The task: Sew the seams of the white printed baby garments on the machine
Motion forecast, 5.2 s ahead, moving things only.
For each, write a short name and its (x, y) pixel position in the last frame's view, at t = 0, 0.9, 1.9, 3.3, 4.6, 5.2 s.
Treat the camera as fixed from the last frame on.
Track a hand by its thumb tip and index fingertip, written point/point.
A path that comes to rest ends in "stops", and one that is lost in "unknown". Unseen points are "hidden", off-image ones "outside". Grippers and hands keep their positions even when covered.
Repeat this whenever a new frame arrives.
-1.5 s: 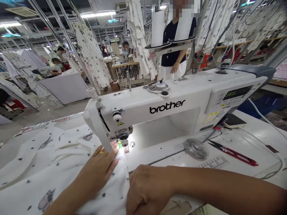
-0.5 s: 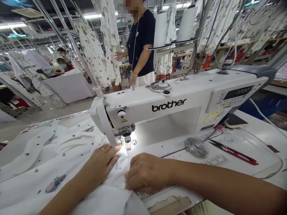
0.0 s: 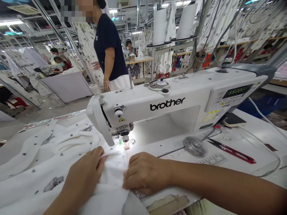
white printed baby garment: (58, 164) (55, 165) (52, 165) (58, 162) (58, 160) (55, 163)
left hand: (102, 156)/(103, 157) (108, 148)/(117, 150) (118, 161)/(119, 156) (114, 160)/(123, 157) (120, 151)/(120, 153) (114, 158)/(123, 152)
right hand: (131, 187)/(126, 189) (126, 169)/(124, 174) (124, 153)/(121, 155) (132, 166)/(132, 170) (126, 160)/(126, 156) (126, 159)/(123, 152)

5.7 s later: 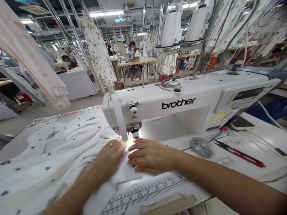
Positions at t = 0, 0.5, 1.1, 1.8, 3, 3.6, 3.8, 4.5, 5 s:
white printed baby garment: (61, 155) (67, 157) (63, 156) (64, 157) (69, 153) (70, 153) (70, 153) (67, 152) (63, 154)
left hand: (119, 151)/(127, 147) (118, 169)/(129, 158) (122, 159)/(130, 159) (122, 157)/(127, 160) (124, 159)/(131, 158) (127, 158)/(132, 160) (127, 158)/(132, 159) (124, 162)/(132, 158) (125, 157)/(130, 153)
right hand: (135, 170)/(131, 165) (138, 187)/(140, 181) (137, 188)/(137, 181) (138, 181)/(135, 175) (138, 163)/(132, 163) (138, 162)/(135, 163) (138, 163)/(135, 163) (134, 156)/(127, 151) (133, 158)/(128, 151)

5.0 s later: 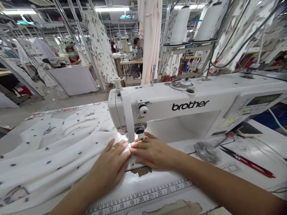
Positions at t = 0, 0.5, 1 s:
left hand: (127, 158)/(132, 154) (127, 154)/(132, 147) (126, 155)/(130, 146)

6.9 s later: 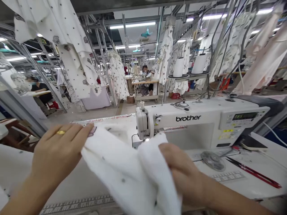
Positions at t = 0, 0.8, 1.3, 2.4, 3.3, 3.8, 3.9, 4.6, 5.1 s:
small white printed ruffled garment piece: (128, 167) (115, 165) (120, 159) (126, 149) (125, 150) (125, 148) (125, 147) (124, 146) (122, 145)
left hand: (89, 141)/(96, 133) (126, 138)/(130, 135) (132, 172)/(143, 160) (138, 158)/(149, 151) (137, 157)/(150, 154) (137, 154)/(151, 154) (138, 156)/(152, 156) (138, 149)/(148, 149) (136, 147)/(145, 147)

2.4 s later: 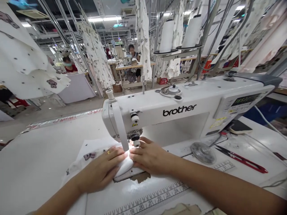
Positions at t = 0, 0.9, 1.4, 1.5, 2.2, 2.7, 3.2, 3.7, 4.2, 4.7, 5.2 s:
small white printed ruffled garment piece: (96, 160) (96, 161) (95, 159) (94, 158) (94, 154) (93, 154) (92, 154) (78, 183) (74, 184) (80, 182) (85, 175)
left hand: (116, 167)/(130, 155) (115, 165)/(132, 158) (115, 161)/(132, 159) (115, 164)/(133, 162) (117, 154)/(129, 151) (115, 150)/(126, 147) (113, 150)/(124, 146) (102, 159)/(106, 148) (114, 161)/(118, 155) (117, 177)/(127, 161) (120, 165)/(130, 153)
right hand: (132, 165)/(132, 159) (134, 163)/(134, 156) (135, 162)/(131, 158) (135, 167)/(132, 163) (133, 163)/(130, 153) (133, 161)/(132, 153) (133, 159)/(131, 153) (132, 167)/(129, 164) (131, 179)/(129, 175) (131, 172)/(125, 164) (131, 162)/(129, 157)

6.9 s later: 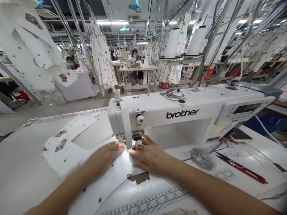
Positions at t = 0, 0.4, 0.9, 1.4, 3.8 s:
small white printed ruffled garment piece: (92, 164) (91, 166) (80, 182) (91, 190) outside
right hand: (132, 166)/(131, 155) (133, 162)/(133, 158) (132, 166)/(126, 158) (128, 199)/(120, 180) unknown

